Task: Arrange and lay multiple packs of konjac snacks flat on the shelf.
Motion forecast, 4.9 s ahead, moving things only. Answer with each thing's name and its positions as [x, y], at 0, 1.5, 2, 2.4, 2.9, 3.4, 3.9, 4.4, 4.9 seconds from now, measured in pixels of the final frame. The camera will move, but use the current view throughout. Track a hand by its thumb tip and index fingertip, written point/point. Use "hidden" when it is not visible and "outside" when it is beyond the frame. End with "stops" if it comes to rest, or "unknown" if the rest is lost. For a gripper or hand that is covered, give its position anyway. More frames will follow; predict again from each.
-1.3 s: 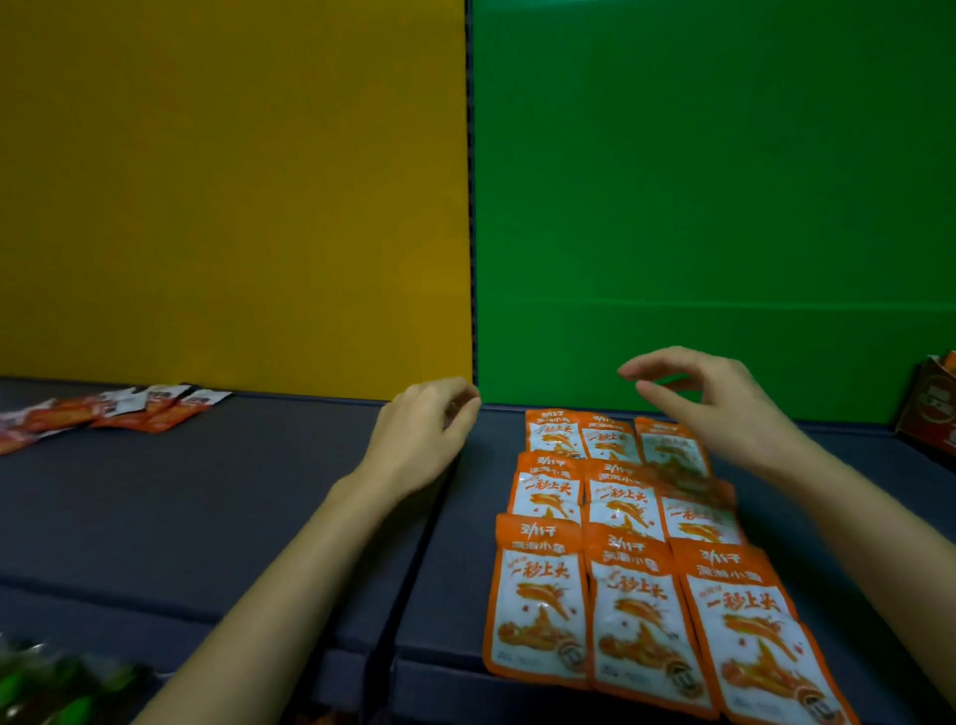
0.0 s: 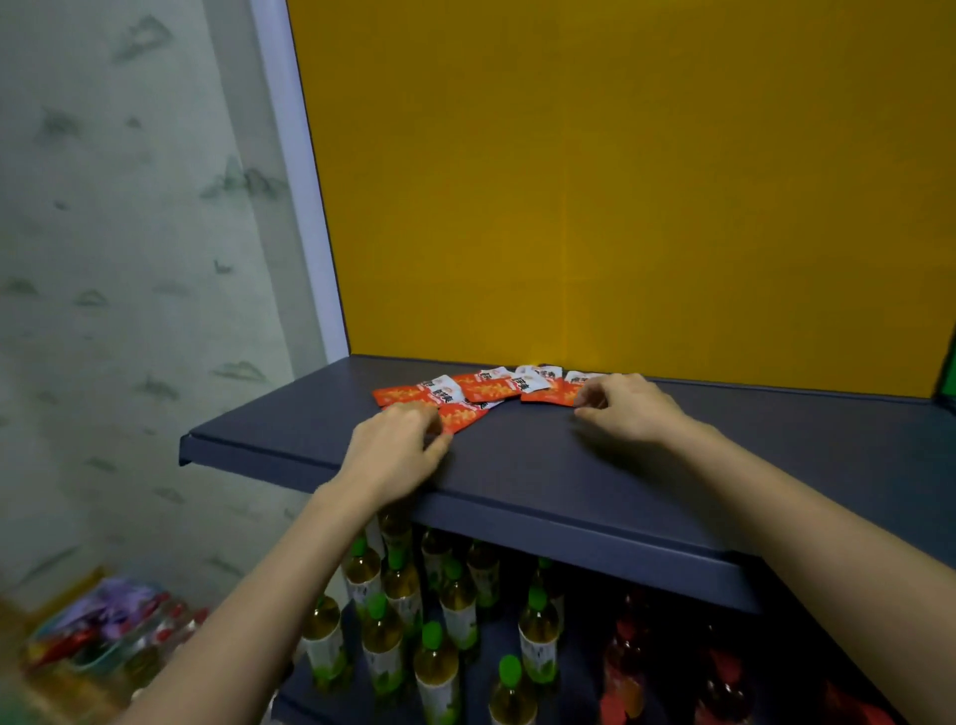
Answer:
red konjac snack pack: [583, 386] [568, 385] [551, 372] [531, 391] [576, 391] outside hidden outside outside
red konjac snack pack: hidden hidden [520, 354] [539, 408] [553, 364] outside outside outside outside
red konjac snack pack: [418, 393] [442, 358] [413, 381] [405, 375] [453, 341] [831, 449] outside outside outside
red konjac snack pack: hidden [406, 394] [398, 410] [390, 399] hidden hidden hidden outside outside
left hand: [453, 424]/[440, 423] [458, 359]/[453, 361] [426, 386]/[411, 381] [420, 384]/[421, 381] [472, 337]/[480, 334] [883, 446]/[893, 438] outside outside outside
right hand: [575, 408]/[572, 407] [536, 388]/[563, 385] [528, 373]/[532, 366] [504, 389]/[512, 379] [560, 376]/[559, 373] outside unknown

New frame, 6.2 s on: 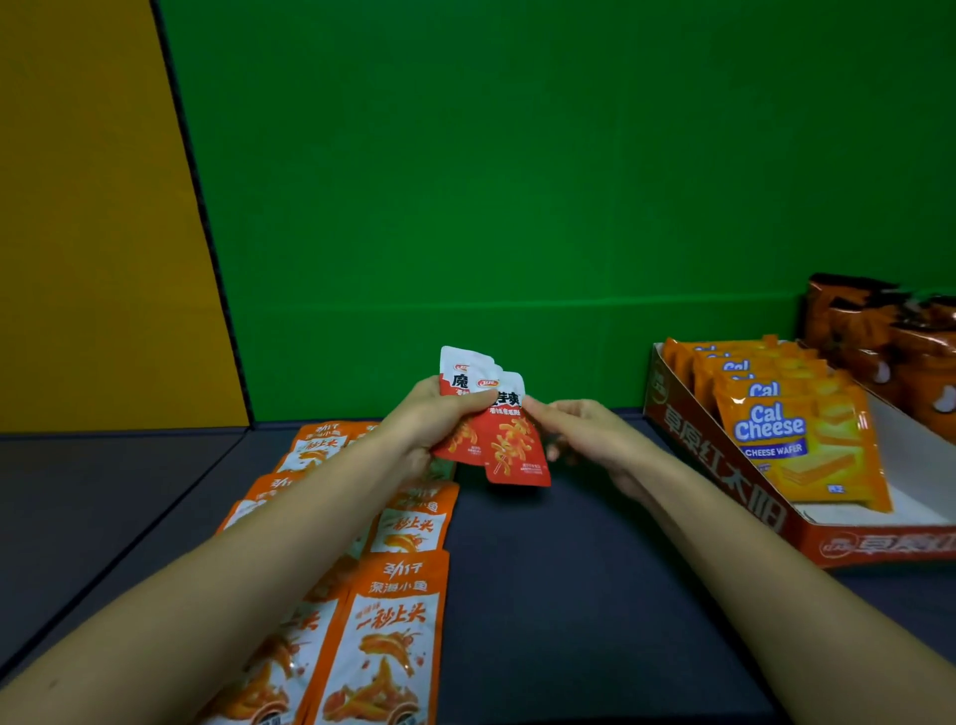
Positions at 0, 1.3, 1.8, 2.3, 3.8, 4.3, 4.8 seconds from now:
red konjac snack pack: [512, 433] [565, 449] stops
red konjac snack pack: [468, 404] [507, 434] [614, 421] [617, 450] [625, 454] stops
red konjac snack pack: [450, 392] [480, 388] [486, 422] [504, 462] [527, 529] stops
left hand: [502, 395]/[496, 390] [518, 410]/[523, 409] [483, 401]/[489, 416] [499, 446]/[487, 461] [172, 478]/[149, 476] outside outside
right hand: [515, 401]/[523, 433] [525, 390]/[530, 440] [644, 389]/[640, 400] [658, 432]/[652, 427] [293, 443]/[283, 424] outside outside

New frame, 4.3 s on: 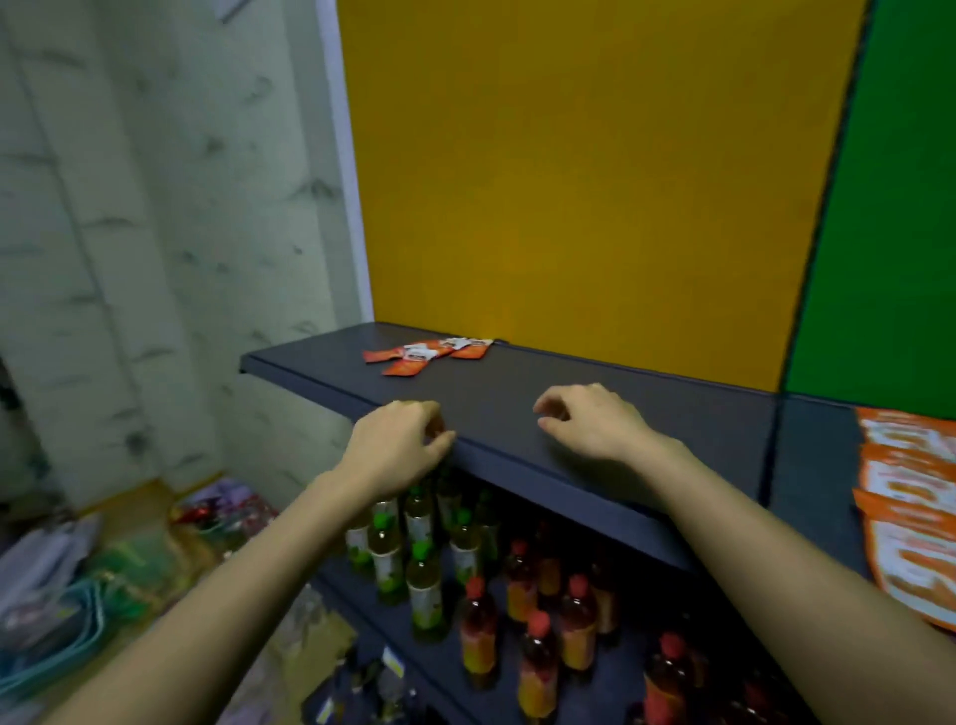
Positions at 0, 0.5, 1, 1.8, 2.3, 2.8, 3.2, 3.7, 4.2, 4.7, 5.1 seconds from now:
red konjac snack pack: hidden hidden [426, 336] [416, 342] [438, 344] [434, 340] [463, 353] [659, 509] outside outside outside
red konjac snack pack: [472, 348] [472, 348] [472, 351] [465, 349] [478, 363] [467, 360] [492, 381] [681, 455] outside outside outside
red konjac snack pack: [409, 363] [409, 363] [410, 363] [396, 340] [431, 337] [432, 340] [455, 330] [646, 480] outside outside outside
red konjac snack pack: [384, 354] [384, 354] [403, 345] [377, 353] [409, 352] [409, 351] [432, 350] [598, 470] outside outside outside
left hand: [458, 423]/[440, 423] [353, 382]/[338, 389] [418, 364]/[392, 334] [390, 347]/[385, 341] [424, 337]/[427, 341] [421, 340]/[427, 337] [449, 332]/[456, 332] [653, 447]/[662, 455] outside outside outside
right hand: [538, 412]/[532, 403] [435, 382]/[438, 380] [464, 336]/[483, 343] [428, 342]/[467, 349] [457, 346]/[474, 343] [457, 341]/[461, 340] [487, 348]/[493, 352] [692, 490]/[700, 487] outside outside outside

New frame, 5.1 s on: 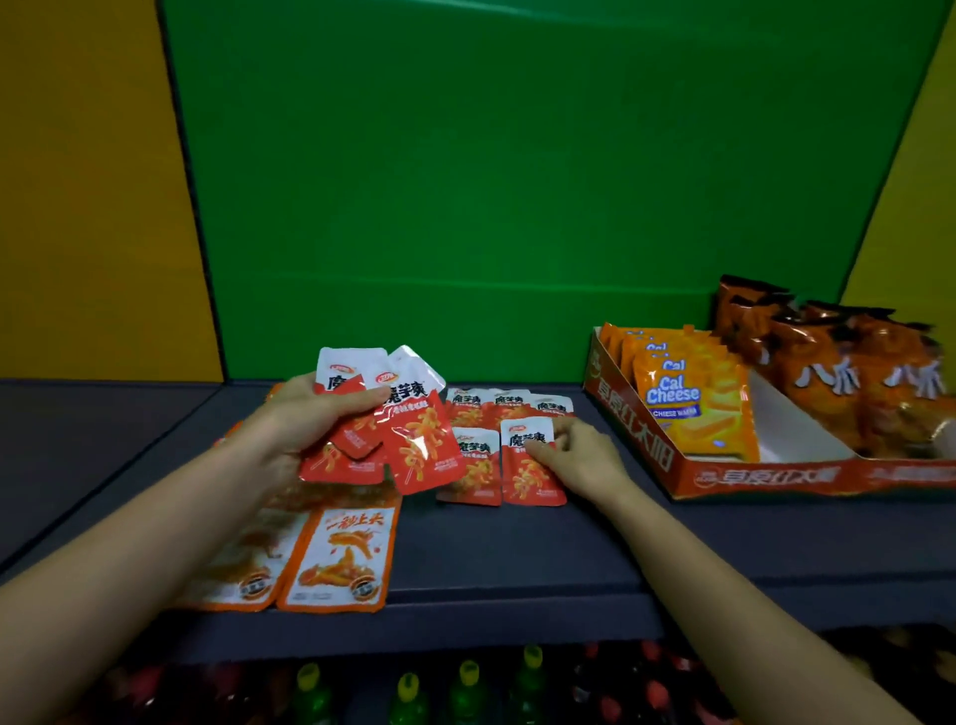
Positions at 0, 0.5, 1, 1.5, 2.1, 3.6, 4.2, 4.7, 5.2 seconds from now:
red konjac snack pack: [530, 460] [530, 463] [539, 463] [550, 463] stops
red konjac snack pack: [417, 433] [458, 445] [506, 464] [577, 451] [571, 472] [574, 453] stops
red konjac snack pack: [417, 369] [445, 378] [479, 389] [430, 407] [442, 430] [469, 577] stops
red konjac snack pack: [363, 423] [403, 437] [451, 453] [408, 468] [415, 489] [468, 492] [620, 527] [600, 526] [601, 528]
red konjac snack pack: [344, 419] [388, 433] [434, 448] [389, 427] [400, 444] [436, 429] [528, 515] [536, 524] [538, 530]
left hand: [395, 392]/[385, 388] [439, 404]/[423, 399] [483, 420]/[468, 411] [434, 400]/[431, 396] [438, 424]/[414, 425] [485, 456]/[487, 448] [534, 470]/[502, 488] [536, 451]/[507, 482] [523, 456]/[504, 490]
right hand: [522, 436]/[541, 438] [519, 433]/[550, 435] [495, 418]/[530, 464] [586, 422]/[597, 459] [577, 432]/[611, 436] [519, 430]/[511, 496] [631, 472]/[659, 522] [618, 474]/[636, 515] [613, 476]/[638, 517]

